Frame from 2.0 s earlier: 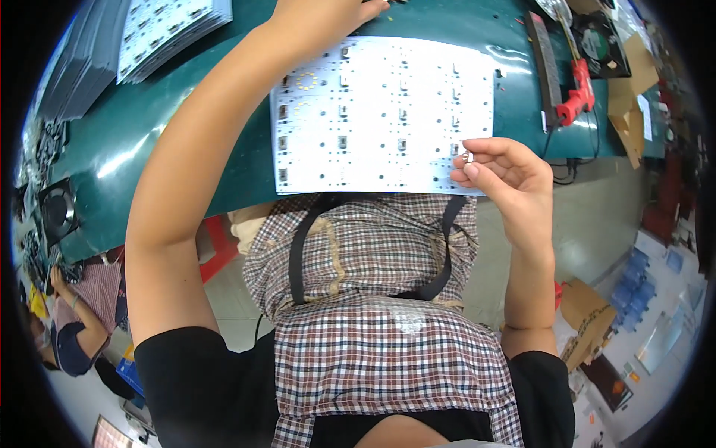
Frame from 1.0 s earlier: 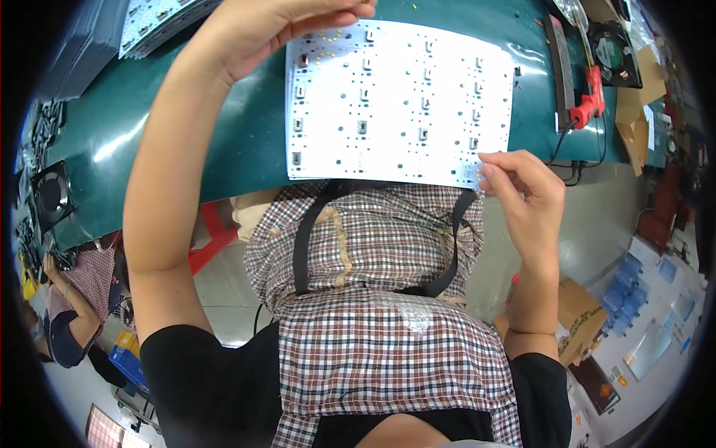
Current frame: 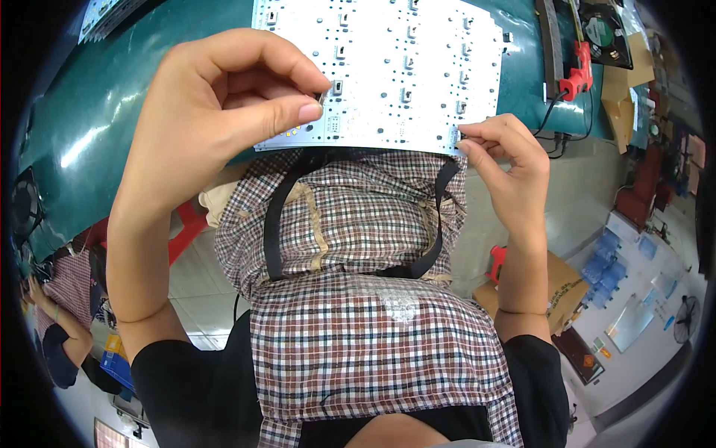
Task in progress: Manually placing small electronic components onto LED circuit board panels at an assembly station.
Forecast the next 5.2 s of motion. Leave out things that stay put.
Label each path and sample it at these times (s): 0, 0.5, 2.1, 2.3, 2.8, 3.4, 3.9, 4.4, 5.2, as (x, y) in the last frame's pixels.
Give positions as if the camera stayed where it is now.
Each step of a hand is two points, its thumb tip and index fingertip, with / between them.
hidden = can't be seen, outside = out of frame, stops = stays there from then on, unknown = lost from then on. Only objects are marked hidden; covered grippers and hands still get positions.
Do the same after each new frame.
small metal slide switch: (322, 97) (327, 135) hidden (334, 121) (326, 118) hidden hidden hidden hidden
small metal slide switch: hidden hidden hidden hidden hidden hidden (480, 30) (461, 67) (425, 118)
left hand: (307, 112)/(313, 85) (306, 143)/(317, 126) (321, 132)/(324, 130) (310, 130)/(319, 126) (301, 128)/(310, 121) (293, 133)/(310, 125) (300, 144)/(308, 130) (310, 136)/(326, 121) (329, 124)/(330, 118)
right hand: (462, 146)/(462, 130) (465, 145)/(463, 130) outside unknown

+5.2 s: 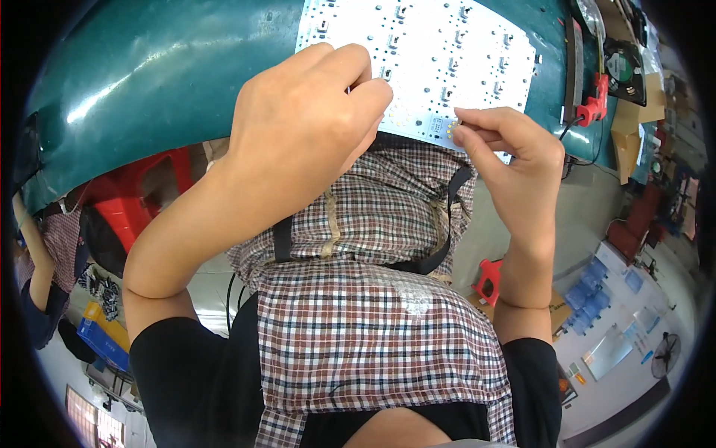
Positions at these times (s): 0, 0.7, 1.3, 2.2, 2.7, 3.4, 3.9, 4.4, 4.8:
small metal slide switch: (459, 122) (456, 128) (458, 129) (463, 129) (467, 130) (471, 132) (469, 133) (464, 134) (456, 133)
left hand: (364, 111)/(369, 105) (370, 97)/(372, 87) (304, 65)/(301, 57) (308, 74)/(305, 65) (307, 78)/(305, 67) (312, 78)/(309, 68) (317, 76)/(313, 67) (314, 79)/(313, 68) (307, 76)/(313, 61)
right hand: (459, 132)/(461, 109) (451, 137)/(456, 122) (448, 138)/(456, 126) (454, 138)/(456, 123) (454, 141)/(458, 124) stops

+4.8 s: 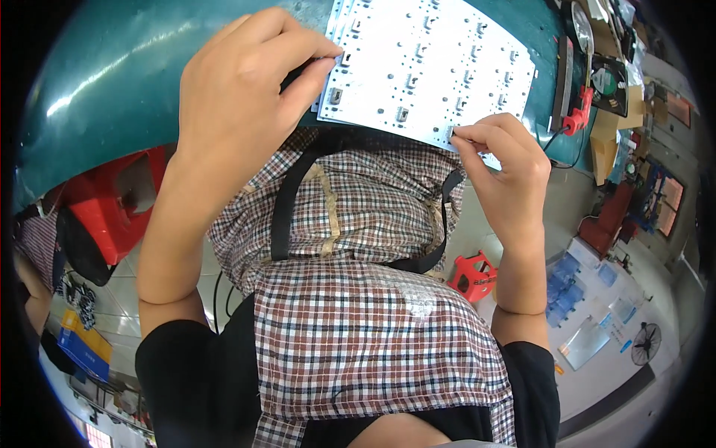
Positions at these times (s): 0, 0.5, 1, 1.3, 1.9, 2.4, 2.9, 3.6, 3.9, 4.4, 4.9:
white LED circuit panel: (442, 67) (439, 64) outside hidden hidden hidden hidden hidden hidden hidden hidden
white LED circuit panel: hidden hidden (625, 31) (625, 31) (625, 31) (625, 31) (478, 78) (451, 82) stops
small metal slide switch: hidden (477, 150) (551, 79) hidden hidden hidden hidden hidden hidden hidden hidden
small metal slide switch: (402, 114) (402, 114) (484, 63) hidden hidden hidden hidden hidden hidden hidden hidden
small metal slide switch: (453, 133) (434, 133) (507, 75) hidden hidden hidden hidden hidden hidden hidden hidden
small metal slide switch: hidden hidden hidden hidden hidden hidden hidden (559, 61) (532, 66) stops
left hand: (317, 62)/(326, 47) (308, 70)/(316, 48) (300, 68)/(328, 1) outside unknown
right hand: (463, 138)/(465, 130) (516, 138)/(516, 129) (579, 49)/(562, 42) unknown

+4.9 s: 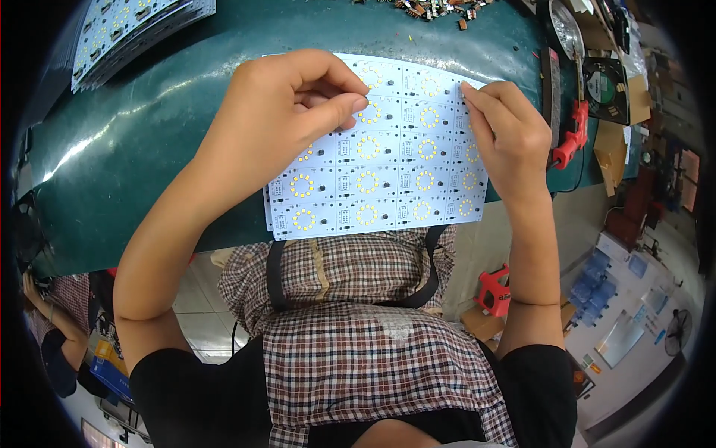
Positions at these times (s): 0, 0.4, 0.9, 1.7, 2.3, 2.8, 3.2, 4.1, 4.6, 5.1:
small metal slide switch: hidden (356, 88) (346, 84) (281, 71) (285, 82) (328, 126) (335, 131) (337, 127) (344, 79) hidden
small metal slide switch: hidden hidden (463, 24) (463, 29) (450, 76) (417, 83) stops
left hand: (353, 105)/(357, 92) (352, 106)/(359, 73) (342, 100)/(346, 63) (270, 78)/(279, 58) (275, 89)/(282, 70) (306, 127)/(318, 115) (314, 133)/(326, 122) (317, 130)/(330, 119) (327, 85)/(329, 69) (317, 81)/(322, 67)
right hand: (470, 103)/(468, 90) (473, 97)/(473, 87) (468, 40)/(468, 24) (467, 36)/(460, 23) (454, 82)/(448, 68) (425, 91)/(422, 77) (425, 88)/(427, 84) (427, 83)/(426, 76) (457, 38)/(455, 26) (440, 16)/(444, 16)

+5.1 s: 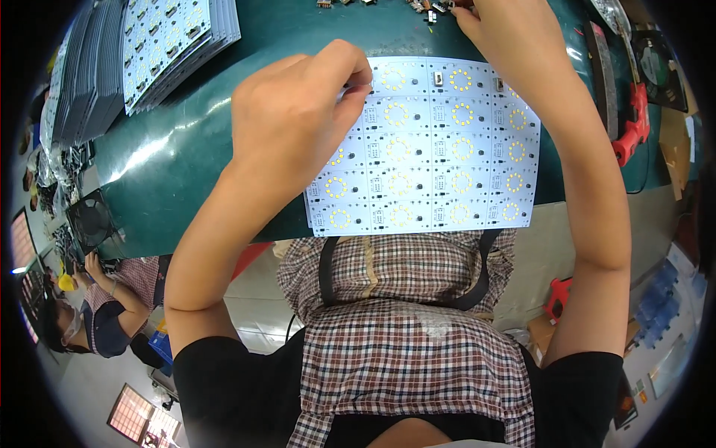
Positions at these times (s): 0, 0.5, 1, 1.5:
small metal slide switch: hidden hidden (523, 44) (528, 63)
left hand: (351, 88)/(350, 75) (345, 89)/(350, 82) (335, 90)/(342, 82) (334, 86)/(339, 81)
right hand: (464, 3)/(469, 3) (500, 2)/outside (529, 53)/(527, 45) (537, 70)/(534, 57)

